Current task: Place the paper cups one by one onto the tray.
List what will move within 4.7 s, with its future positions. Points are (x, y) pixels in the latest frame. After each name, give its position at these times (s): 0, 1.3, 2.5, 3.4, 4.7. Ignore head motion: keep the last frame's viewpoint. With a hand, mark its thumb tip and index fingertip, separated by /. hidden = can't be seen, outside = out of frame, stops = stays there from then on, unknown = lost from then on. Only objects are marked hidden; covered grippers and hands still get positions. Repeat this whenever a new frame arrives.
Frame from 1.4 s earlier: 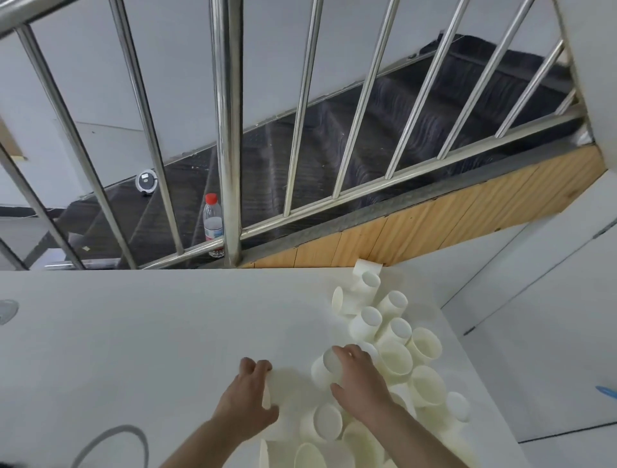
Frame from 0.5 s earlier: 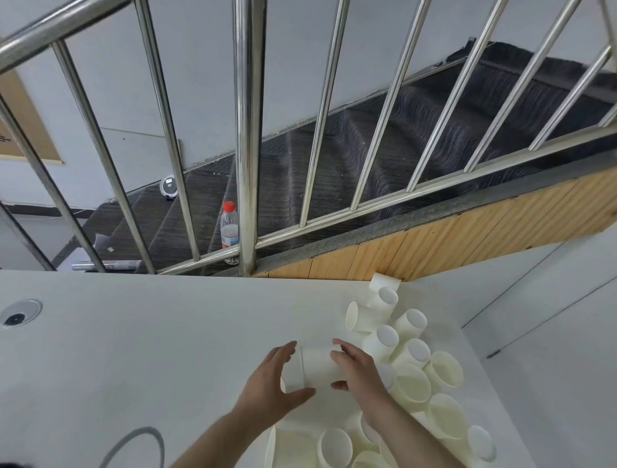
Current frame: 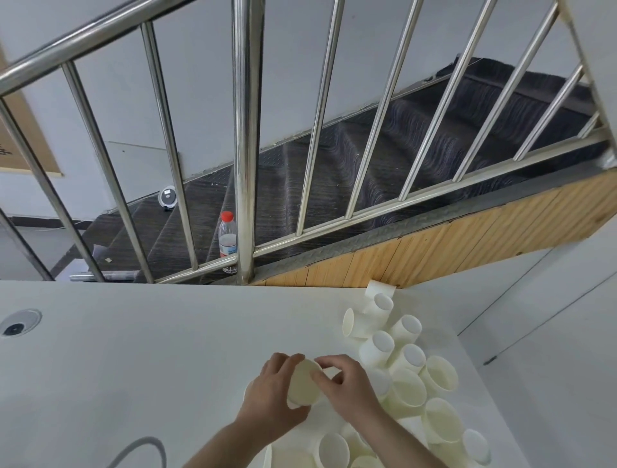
white paper cup: (299, 388) (278, 392) outside outside hidden
white paper cup: (304, 383) (276, 387) outside outside outside
white paper cup: hidden (320, 387) outside outside outside
left hand: (311, 402)/(306, 354) (280, 402)/(287, 357) outside outside outside
right hand: (311, 371)/(312, 361) (320, 402)/(318, 359) outside outside outside

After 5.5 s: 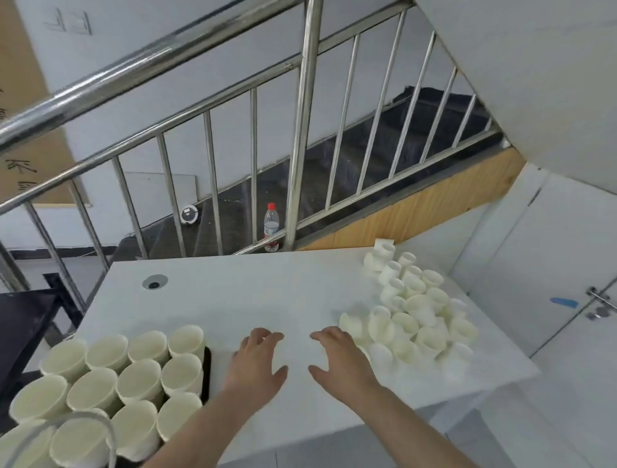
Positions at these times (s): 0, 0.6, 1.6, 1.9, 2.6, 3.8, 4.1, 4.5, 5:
white paper cup: (380, 326) (380, 326) (393, 323) (391, 331) (387, 295) (236, 357) (148, 353) (107, 338) (120, 351)
white paper cup: hidden (411, 314) (418, 298) (418, 294) (414, 290) (273, 345) (193, 335) (147, 328) (144, 344)
left hand: (287, 358)/(283, 327) (389, 319)/(385, 298) (407, 321)/(386, 298) (400, 340)/(386, 309) (395, 297)/(387, 273) (244, 365)/(236, 323) (151, 360)/(142, 320) (107, 341)/(102, 304) (121, 350)/(121, 318)
right hand: (308, 359)/(310, 328) (407, 324)/(409, 303) (417, 304)/(415, 286) (418, 300)/(415, 278) (414, 297)/(410, 272) (272, 358)/(265, 316) (190, 347)/(188, 305) (139, 339)/(139, 301) (132, 350)/(149, 317)

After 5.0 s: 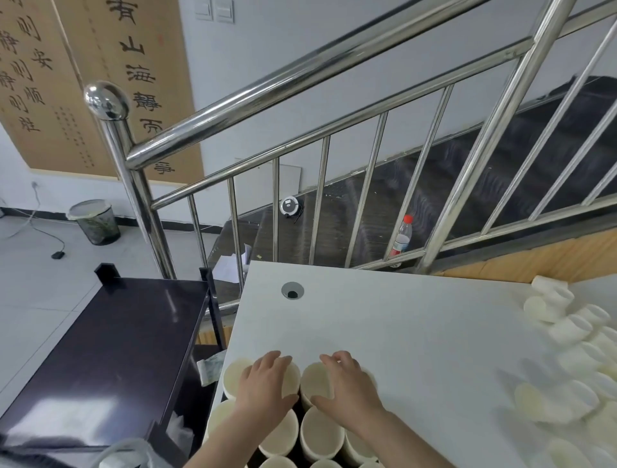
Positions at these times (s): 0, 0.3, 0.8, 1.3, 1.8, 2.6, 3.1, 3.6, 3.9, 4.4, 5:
white paper cup: (571, 330) (571, 330) (571, 330) (571, 330) (571, 330) (570, 331) (564, 326) (539, 327) (533, 335) (502, 337) (504, 338)
white paper cup: (541, 310) (541, 310) (541, 310) (541, 310) (541, 310) (541, 310) (541, 310) (541, 310) (541, 310) (547, 325) (531, 323)
left hand: (298, 387)/(292, 346) (294, 386)/(291, 352) (330, 387)/(325, 350) (512, 441)/(496, 397) (610, 436)/(591, 395) (569, 333)/(553, 312) (570, 332)/(546, 309) (564, 331)/(538, 301) (562, 334)/(538, 300) (521, 336)/(507, 308) (523, 338)/(508, 308)
right hand: (311, 392)/(319, 350) (310, 393)/(319, 364) (339, 389)/(345, 355) (540, 445)/(533, 404) outside (585, 330)/(583, 310) (579, 314)/(575, 302) (568, 310)/(560, 307) (555, 326)/(542, 320) (558, 330)/(541, 302) (540, 328)/(530, 303)

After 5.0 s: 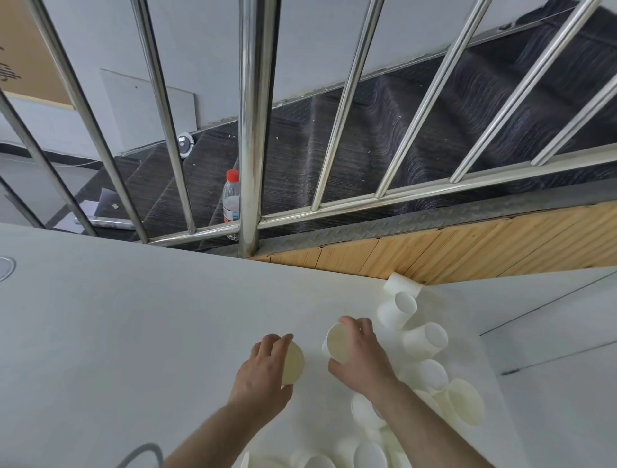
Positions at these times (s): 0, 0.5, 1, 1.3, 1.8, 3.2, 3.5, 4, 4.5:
white paper cup: (290, 363) (291, 359) (261, 420) outside outside outside outside outside outside
white paper cup: (338, 343) (333, 354) (337, 425) outside outside outside outside outside outside
left hand: (290, 376)/(293, 327) (294, 374)/(302, 330) (261, 450)/(276, 390) outside outside outside outside outside outside
right hand: (332, 358)/(339, 318) (328, 367)/(328, 326) (325, 454)/(326, 391) outside outside outside outside outside outside

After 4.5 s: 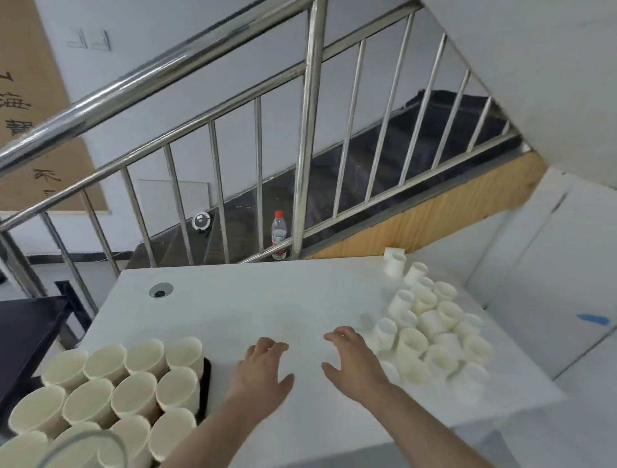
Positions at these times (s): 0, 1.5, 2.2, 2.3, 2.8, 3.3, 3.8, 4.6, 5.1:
white paper cup: (401, 304) (402, 301) (400, 285) (396, 286) (391, 288) (387, 287) (395, 283) (377, 329) (259, 360)
white paper cup: (424, 301) (424, 301) (424, 301) (424, 301) (422, 300) (418, 308) (415, 295) (403, 327) (304, 351)
left hand: (295, 366)/(290, 335) (383, 300)/(373, 285) (404, 294)/(388, 274) (405, 296)/(390, 275) (396, 294)/(381, 270) (392, 292)/(377, 268) (400, 289)/(386, 264) (383, 339)/(365, 302) (266, 372)/(247, 329)
right hand: (322, 357)/(323, 330) (401, 299)/(401, 286) (410, 280)/(404, 285) (409, 275)/(406, 280) (411, 283)/(410, 282) (416, 299)/(418, 285) (413, 291)/(413, 270) (400, 333)/(401, 301) (297, 365)/(297, 324)

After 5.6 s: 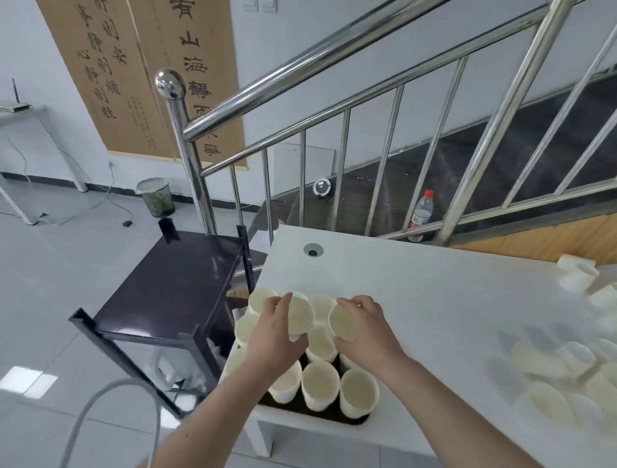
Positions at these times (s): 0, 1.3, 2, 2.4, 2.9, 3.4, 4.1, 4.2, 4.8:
white paper cup: (298, 316) (255, 329) (253, 331) (253, 331) hidden hidden hidden hidden hidden
white paper cup: (343, 322) (283, 334) (290, 337) (294, 338) (294, 338) hidden hidden hidden hidden
white paper cup: (533, 360) (533, 360) (533, 360) (533, 360) (533, 360) (533, 360) (533, 352) (533, 347) (521, 348)
left hand: (306, 330)/(288, 288) (260, 333)/(250, 303) (322, 324)/(318, 297) (449, 359)/(444, 329) (579, 396)/(572, 364) (566, 364)/(552, 333) (542, 361)/(529, 332) (544, 353)/(529, 325) (538, 360)/(529, 319)
right hand: (338, 334)/(337, 295) (279, 341)/(283, 316) (335, 334)/(333, 303) (478, 370)/(474, 335) outside (610, 368)/(600, 342) (583, 360)/(564, 334) (583, 360)/(562, 337) (583, 347)/(572, 324)

